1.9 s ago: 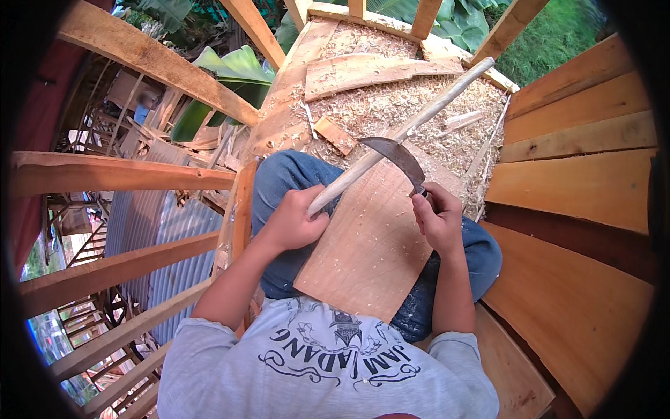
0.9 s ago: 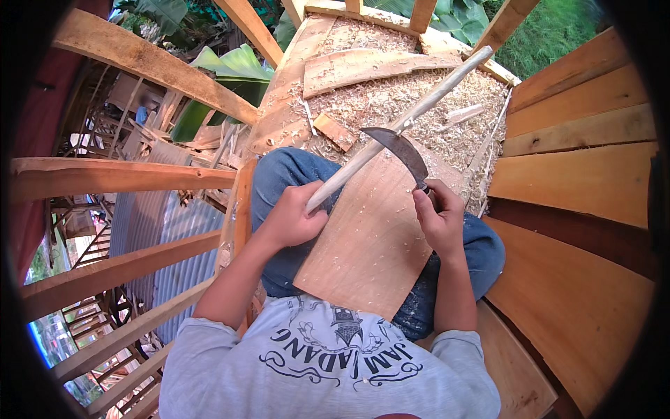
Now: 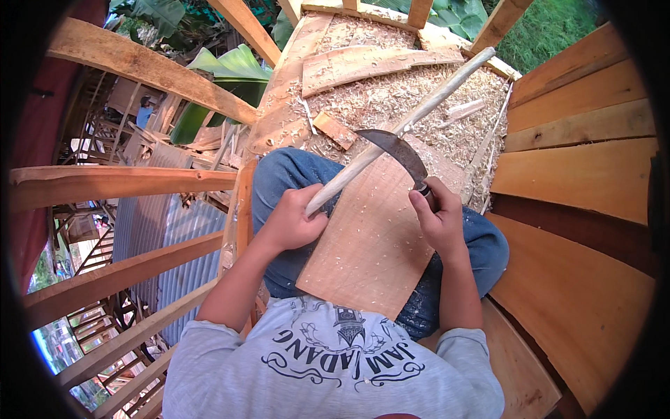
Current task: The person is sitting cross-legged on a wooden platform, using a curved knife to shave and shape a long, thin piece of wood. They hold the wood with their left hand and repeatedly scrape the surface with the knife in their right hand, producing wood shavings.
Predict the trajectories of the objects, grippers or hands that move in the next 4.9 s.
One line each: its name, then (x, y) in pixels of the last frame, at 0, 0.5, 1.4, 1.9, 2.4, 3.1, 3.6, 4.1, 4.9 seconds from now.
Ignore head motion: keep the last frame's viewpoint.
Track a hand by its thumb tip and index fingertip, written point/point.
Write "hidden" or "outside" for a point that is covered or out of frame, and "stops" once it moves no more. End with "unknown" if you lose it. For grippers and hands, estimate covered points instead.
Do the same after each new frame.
curved knife: (408, 157) (389, 168) (413, 150) (414, 155) (400, 160) (463, 141) (427, 153) (406, 169) (415, 164)
left hand: (322, 215)/(321, 207) (322, 214)/(322, 205) (322, 215)/(320, 207) (321, 216)/(319, 209) (320, 217)/(318, 210) (318, 219)/(315, 212) (328, 210)/(319, 208) (334, 206)/(316, 212) (334, 209)/(319, 210)
right hand: (410, 195)/(415, 191) (404, 202)/(404, 194) (412, 191)/(410, 195) (416, 202)/(410, 203) (400, 204)/(399, 209) (461, 177)/(445, 186) (422, 187)/(419, 192) (401, 184)/(424, 200) (399, 175)/(434, 192)

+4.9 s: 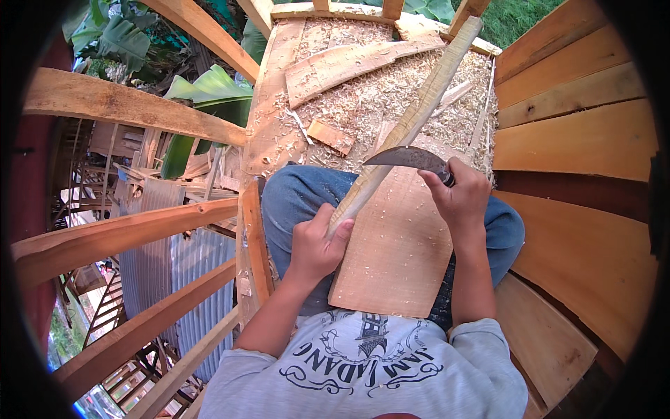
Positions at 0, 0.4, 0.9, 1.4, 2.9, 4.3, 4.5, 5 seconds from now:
curved knife: (425, 160) (528, 127) (490, 126) (488, 129) (497, 114) (404, 175) (428, 137) (408, 156)
right hand: (412, 174)/(447, 184) (508, 136)/(508, 169) (467, 142)/(480, 168) (468, 143)/(481, 169) (476, 128)/(482, 155) (413, 177)/(442, 191) (431, 144)/(453, 168) (408, 165)/(440, 180)

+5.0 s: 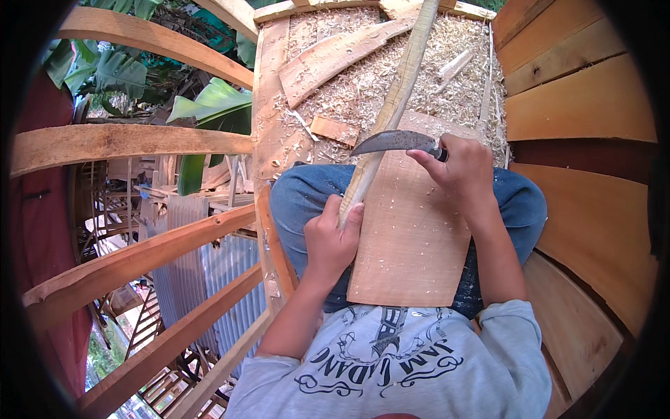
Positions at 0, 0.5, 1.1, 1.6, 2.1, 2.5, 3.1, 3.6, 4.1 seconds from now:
curved knife: (410, 140) (420, 154) (425, 148) (392, 155) (419, 123) (400, 140) (445, 94) (400, 149) (417, 121)
left hand: (360, 205)/(347, 212) (361, 206)/(347, 210) (353, 206)/(344, 214) (353, 207)/(345, 215) (355, 208)/(347, 213) (352, 207)/(345, 212) (352, 212)/(345, 219) (346, 208)/(342, 217) (347, 207)/(344, 218)
right hand: (410, 150)/(449, 161) (426, 160)/(456, 170) (426, 158)/(455, 167) (398, 161)/(436, 165) (407, 150)/(433, 157) (405, 147)/(431, 153) (442, 116)/(448, 143) (400, 162)/(436, 164) (411, 133)/(451, 137)

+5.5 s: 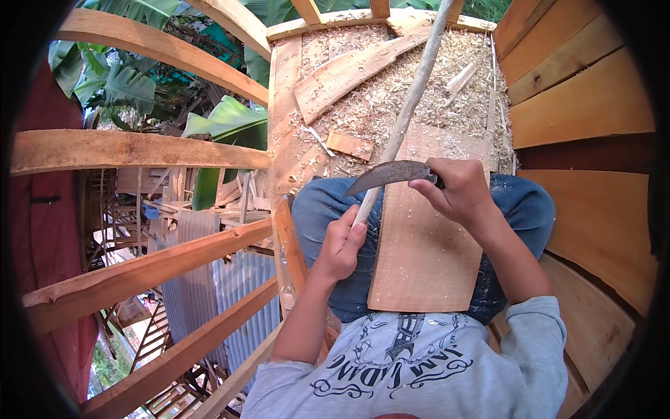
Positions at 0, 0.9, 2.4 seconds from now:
curved knife: (403, 171) (410, 142) (380, 190)
left hand: (363, 220)/(364, 229) (366, 220)/(365, 224) (382, 229)/(367, 223)
right hand: (417, 170)/(442, 169) (405, 172)/(429, 170) (392, 192)/(412, 182)

